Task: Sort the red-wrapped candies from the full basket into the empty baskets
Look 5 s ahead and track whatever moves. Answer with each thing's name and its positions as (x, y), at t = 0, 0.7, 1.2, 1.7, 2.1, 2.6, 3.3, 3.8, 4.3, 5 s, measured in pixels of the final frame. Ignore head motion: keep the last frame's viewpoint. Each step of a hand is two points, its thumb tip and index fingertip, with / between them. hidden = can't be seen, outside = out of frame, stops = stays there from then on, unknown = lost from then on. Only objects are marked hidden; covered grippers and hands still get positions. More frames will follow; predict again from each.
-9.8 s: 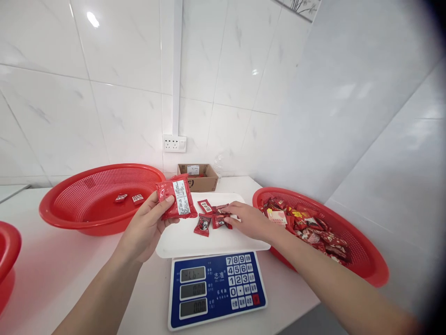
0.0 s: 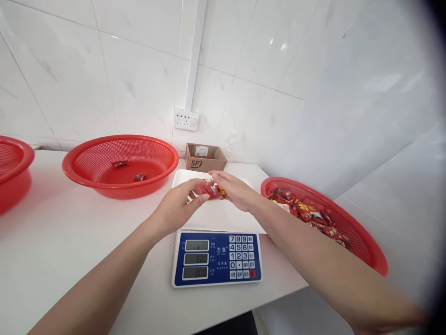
red and yellow wrapped candy: (220, 192) (202, 194) (197, 192) (198, 193) (199, 194) (197, 194) (198, 195) (197, 195) (200, 199) (192, 192)
red candy with white lettering: hidden hidden hidden hidden hidden hidden hidden hidden (311, 193) (245, 203)
left hand: (208, 194)/(211, 184) (210, 195)/(213, 192) (210, 191)/(207, 188) (211, 194)/(207, 189) (211, 194)/(208, 190) (210, 194)/(207, 188) (211, 196)/(209, 187) (211, 196)/(208, 185) (213, 200)/(212, 190) (198, 194)/(194, 193)
right hand: (210, 175)/(205, 174) (240, 185)/(234, 175) (295, 227)/(291, 224) (292, 211)/(289, 200) (290, 234)/(291, 230) (292, 240)/(291, 237) (297, 241)/(296, 240) unknown

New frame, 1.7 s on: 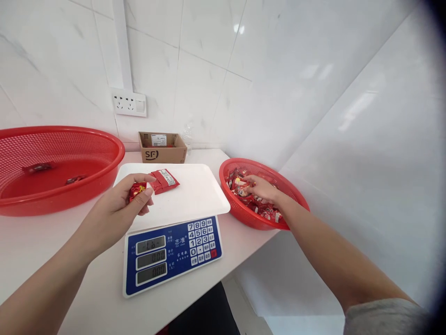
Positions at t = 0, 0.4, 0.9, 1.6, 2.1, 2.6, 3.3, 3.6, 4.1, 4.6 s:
red and yellow wrapped candy: (137, 191) (138, 192) (135, 191) (137, 193) (136, 193) (141, 197) (131, 190) (135, 194) (136, 195) (151, 201)
red candy with white lettering: hidden hidden hidden hidden hidden (256, 170) (196, 190) (192, 192) (185, 189) (177, 186)
left hand: (152, 188)/(152, 184) (152, 189)/(153, 185) (150, 188)/(151, 183) (152, 191)/(153, 180) (151, 191)/(152, 179) (155, 195)/(157, 184) (138, 191)/(135, 190) (144, 194)/(145, 194) (141, 197)/(142, 191) (151, 200)/(151, 201)
right hand: (246, 189)/(244, 179) (247, 209)/(247, 205) (248, 214)/(248, 211) (252, 214)/(251, 213) unknown

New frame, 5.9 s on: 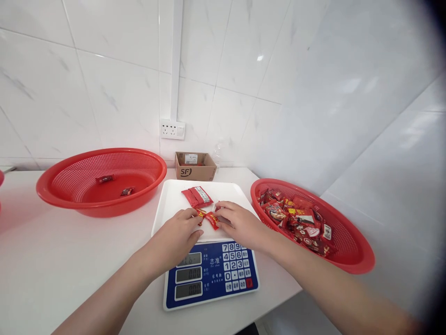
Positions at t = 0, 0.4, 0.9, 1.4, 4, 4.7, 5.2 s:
left hand: (200, 228)/(206, 222) (201, 228)/(206, 222) (206, 227)/(206, 219) (205, 228)/(204, 221) (199, 212)/(199, 207) (197, 212)/(198, 208) (210, 238)/(213, 220)
right hand: (219, 221)/(212, 220) (219, 222)/(212, 221) (221, 212)/(212, 213) (216, 218)/(210, 217) unknown

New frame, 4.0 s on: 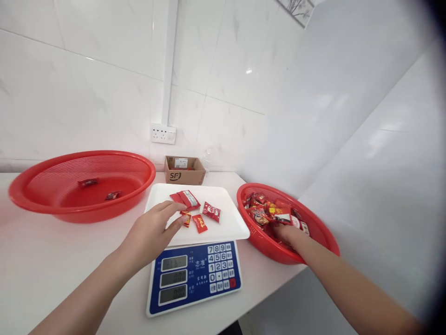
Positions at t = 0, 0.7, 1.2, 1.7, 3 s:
dark red wrapped candy: hidden hidden (226, 201) (196, 202) (194, 210)
left hand: (186, 215)/(187, 210) (185, 215)/(186, 211) (196, 240)/(200, 223) (201, 246)/(203, 226) (197, 250)/(199, 232)

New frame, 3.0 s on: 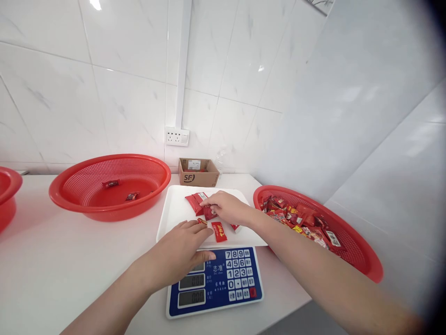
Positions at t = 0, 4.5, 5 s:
right hand: (214, 206)/(199, 206) (273, 208)/(272, 211) unknown

